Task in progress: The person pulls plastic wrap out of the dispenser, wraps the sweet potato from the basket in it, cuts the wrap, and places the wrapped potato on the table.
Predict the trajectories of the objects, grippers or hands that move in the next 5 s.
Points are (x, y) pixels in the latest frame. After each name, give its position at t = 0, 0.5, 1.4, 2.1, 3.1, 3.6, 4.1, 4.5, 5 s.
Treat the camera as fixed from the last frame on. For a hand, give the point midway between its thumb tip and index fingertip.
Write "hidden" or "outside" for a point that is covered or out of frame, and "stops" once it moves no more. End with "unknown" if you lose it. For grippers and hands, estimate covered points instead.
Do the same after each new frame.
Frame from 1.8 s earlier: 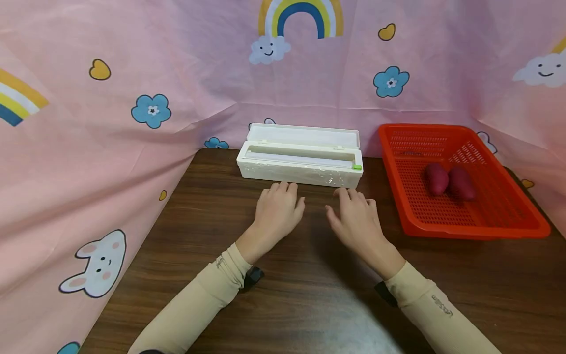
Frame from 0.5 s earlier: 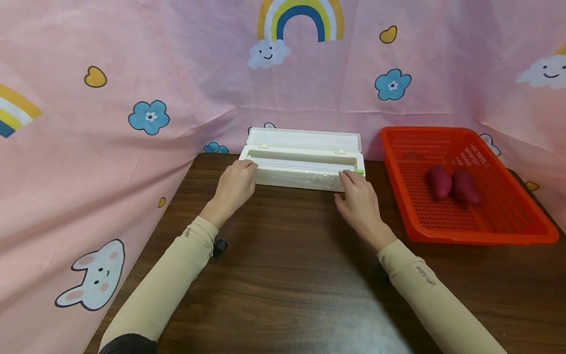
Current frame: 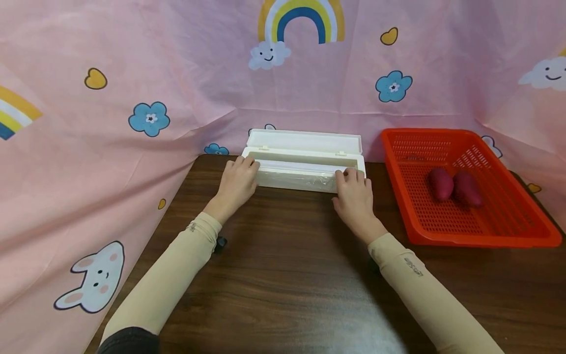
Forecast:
clear plastic wrap sheet: (300, 178) (299, 175) (300, 166) (301, 159) (301, 152) (299, 150) (299, 148) stops
left hand: (247, 173) (248, 171) (242, 160) (242, 149) (240, 138) (238, 136) (235, 133) (232, 129) (232, 125)
right hand: (328, 186) (331, 179) (342, 168) (343, 154) (345, 143) (345, 136) (345, 131) (345, 129) (346, 125)

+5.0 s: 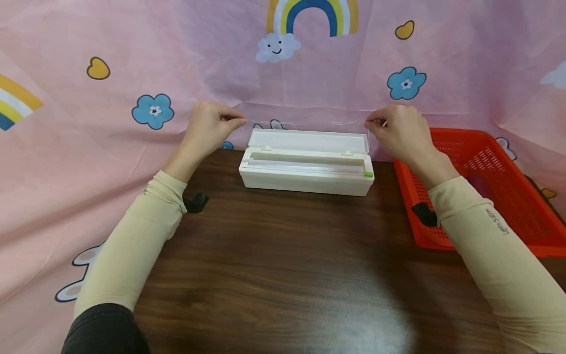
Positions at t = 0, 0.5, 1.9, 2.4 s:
clear plastic wrap sheet: (306, 143) (306, 140) (306, 132) (307, 128)
left hand: (237, 120) (235, 116) (230, 101) (230, 97)
right hand: (356, 123) (359, 119) (365, 103) (369, 98)

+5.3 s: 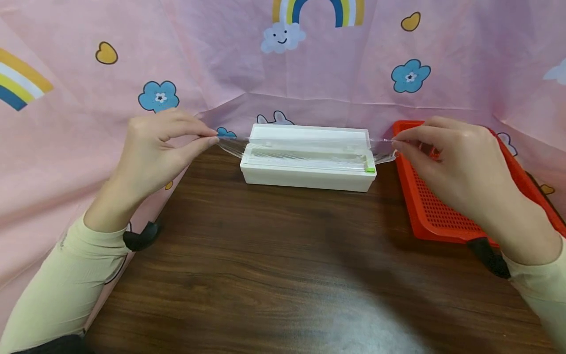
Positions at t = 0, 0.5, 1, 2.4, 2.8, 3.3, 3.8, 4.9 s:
clear plastic wrap sheet: (307, 152) (302, 181) (303, 210) (304, 220) stops
left hand: (205, 139) (202, 186) (210, 230) (230, 264) (235, 263) (234, 266) (236, 267) (236, 272)
right hand: (387, 146) (373, 205) (360, 258) (351, 276) (349, 276) (349, 277) (355, 270) (446, 162)

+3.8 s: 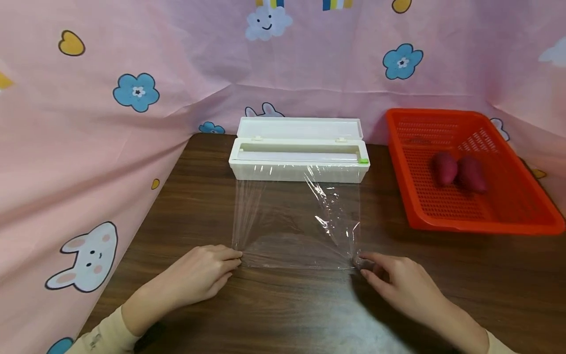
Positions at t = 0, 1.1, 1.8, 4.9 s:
right hand: (350, 266) (440, 152) unknown

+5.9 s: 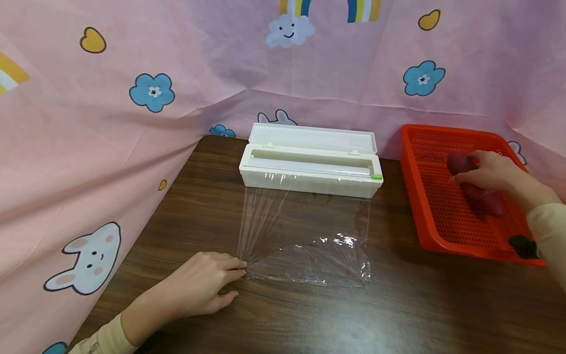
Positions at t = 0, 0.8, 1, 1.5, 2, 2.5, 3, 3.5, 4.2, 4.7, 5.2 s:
purple sweet potato: (463, 166) (461, 164) (456, 166) (450, 174) (428, 189) (402, 202) (373, 210) (352, 218) (333, 230) (316, 245) (302, 253)
right hand: (454, 168) (447, 165) (442, 170) (433, 178) (406, 192) (382, 207) (354, 212) (335, 222) (318, 234) (303, 248) (291, 255)

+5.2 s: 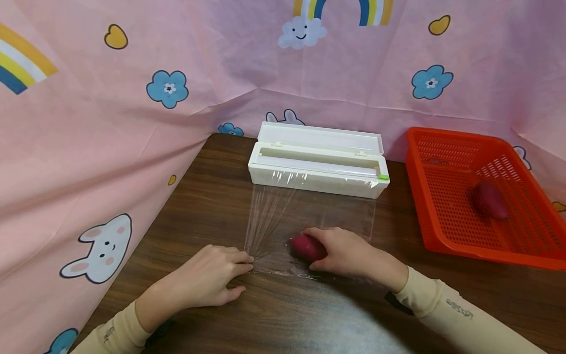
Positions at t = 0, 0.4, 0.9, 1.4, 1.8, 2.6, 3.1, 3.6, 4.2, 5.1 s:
purple sweet potato: (310, 249) (306, 253) (307, 256) (310, 259) (315, 261) stops
left hand: (239, 277) (239, 276) (240, 277) (239, 277) (240, 276) (244, 273) (244, 274) (245, 272) (240, 264) (240, 264)
right hand: (298, 251) (294, 254) (295, 256) (301, 255) (315, 254) (341, 279) (344, 274) stops

